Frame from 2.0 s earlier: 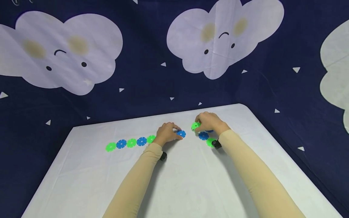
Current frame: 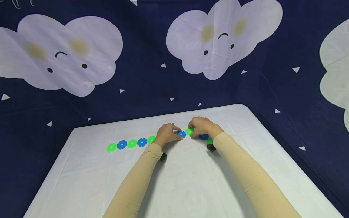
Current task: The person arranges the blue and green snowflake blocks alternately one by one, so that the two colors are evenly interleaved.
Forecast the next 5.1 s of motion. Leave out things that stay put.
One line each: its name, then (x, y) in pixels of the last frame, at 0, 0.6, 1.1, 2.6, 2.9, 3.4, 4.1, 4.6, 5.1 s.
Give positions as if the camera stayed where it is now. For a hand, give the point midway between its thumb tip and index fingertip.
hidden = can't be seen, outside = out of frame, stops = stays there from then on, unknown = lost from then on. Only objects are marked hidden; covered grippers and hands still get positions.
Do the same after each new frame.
blue snowflake block: (204, 136) (204, 136) (203, 136) (203, 136) (204, 137) (201, 132) (207, 131) (203, 129) (199, 130)
left hand: (182, 135) (183, 135) (185, 133) (191, 133) (191, 133) unknown
right hand: (190, 133) (197, 127) (202, 134) (203, 137) (204, 138) (201, 134) (207, 133) (203, 131) (200, 131)

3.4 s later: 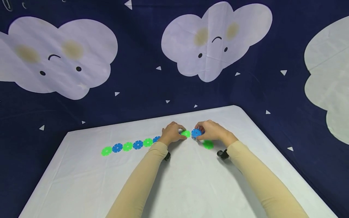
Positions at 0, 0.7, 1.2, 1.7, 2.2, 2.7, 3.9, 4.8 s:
blue snowflake block: hidden hidden hidden hidden hidden hidden (210, 127) (216, 130)
right hand: (197, 135) (202, 134) (199, 132) (196, 132) (195, 132) (195, 132) (206, 130) (212, 134)

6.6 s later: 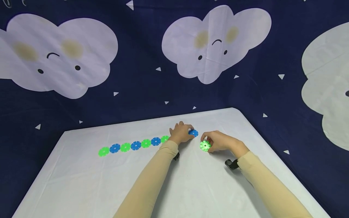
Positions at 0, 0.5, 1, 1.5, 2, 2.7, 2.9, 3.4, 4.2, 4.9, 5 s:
green snowflake block: (205, 145) (204, 141) (204, 129) stops
right hand: (206, 147) (205, 143) (204, 131) (204, 131) (204, 131) (203, 132) (203, 132) (202, 132) (214, 133) (216, 135) (216, 135)

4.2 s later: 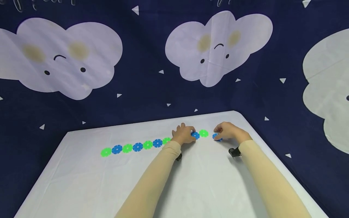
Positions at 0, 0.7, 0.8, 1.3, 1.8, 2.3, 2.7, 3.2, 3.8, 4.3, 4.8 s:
left hand: (196, 136) (202, 134) stops

